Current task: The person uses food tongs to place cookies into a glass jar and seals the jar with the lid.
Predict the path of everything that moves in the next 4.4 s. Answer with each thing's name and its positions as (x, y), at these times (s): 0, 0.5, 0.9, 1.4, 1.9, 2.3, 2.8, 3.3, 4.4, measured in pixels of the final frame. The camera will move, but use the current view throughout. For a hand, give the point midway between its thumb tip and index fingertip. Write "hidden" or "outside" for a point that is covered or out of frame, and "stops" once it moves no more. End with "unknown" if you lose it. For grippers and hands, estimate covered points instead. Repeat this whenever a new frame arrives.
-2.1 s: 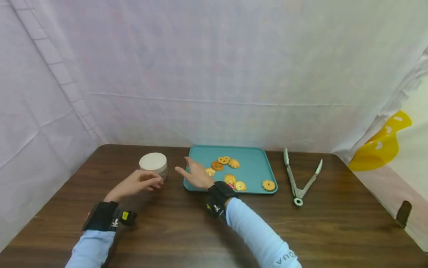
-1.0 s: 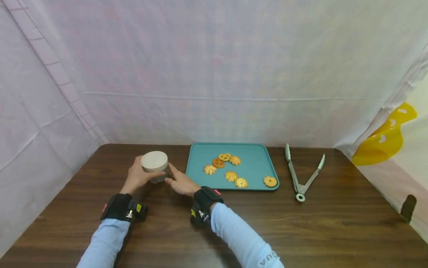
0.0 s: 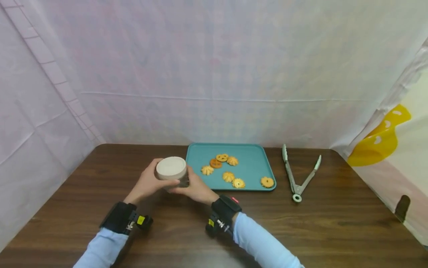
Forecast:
clear glass jar: (173, 178) (191, 185) (213, 196) (224, 204) stops
white round jar lid: (171, 167) (189, 177) (211, 188) (225, 199) stops
left hand: (170, 170) (190, 178) (212, 189) (222, 202) (222, 202) (223, 201) (224, 203) stops
right hand: (175, 173) (190, 181) (211, 191) (222, 202) (223, 202) (224, 195) (217, 195) (218, 198) (218, 199)

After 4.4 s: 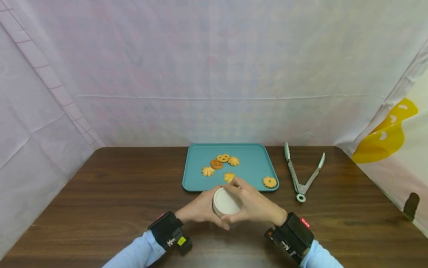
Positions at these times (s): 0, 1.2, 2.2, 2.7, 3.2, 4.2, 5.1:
right hand: (219, 202) (223, 199) (223, 194) (223, 197) stops

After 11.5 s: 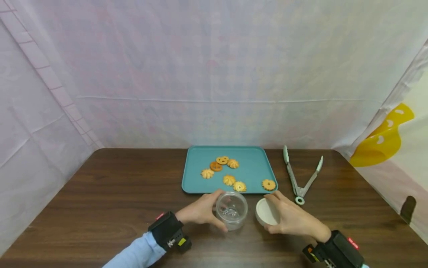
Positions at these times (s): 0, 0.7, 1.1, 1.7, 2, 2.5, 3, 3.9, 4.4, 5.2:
right hand: (261, 210) (260, 215) (262, 203) (297, 177) (288, 180) (293, 174) (297, 179) (292, 173) (289, 183) (288, 183)

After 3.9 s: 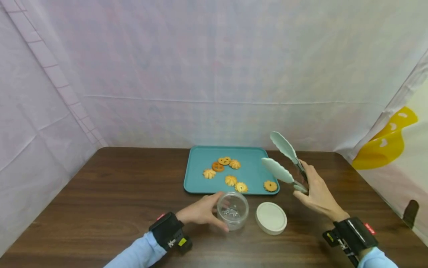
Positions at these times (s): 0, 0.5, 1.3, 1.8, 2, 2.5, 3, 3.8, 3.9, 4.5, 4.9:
metal tongs with mint tips: (301, 176) (299, 185) (301, 184) (311, 186) (311, 185) (310, 183) (310, 186) (309, 187) (306, 187) (284, 205) (281, 206)
round ridged cookie: (270, 186) (270, 186) (270, 186) (270, 186) (270, 186) (270, 182) (269, 181) (262, 171) (258, 169) (234, 196) (232, 201)
right hand: (293, 174) (290, 184) (290, 184) (299, 187) (299, 186) (298, 186) (298, 187) (297, 187) (295, 187) (276, 205) (273, 207)

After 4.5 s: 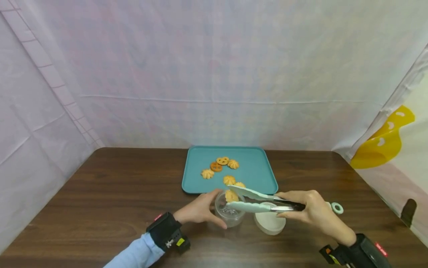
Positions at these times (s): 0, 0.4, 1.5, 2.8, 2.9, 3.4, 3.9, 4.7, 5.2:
metal tongs with mint tips: (282, 205) (280, 206) (279, 206) (285, 187) (282, 187) (269, 185) (264, 184) (265, 184) (272, 184)
round ridged cookie: (232, 197) (230, 202) (229, 206) (230, 219) stops
right hand: (274, 205) (271, 207) (271, 208) (275, 188) (272, 187) (260, 185) (256, 184) (256, 184) (263, 185)

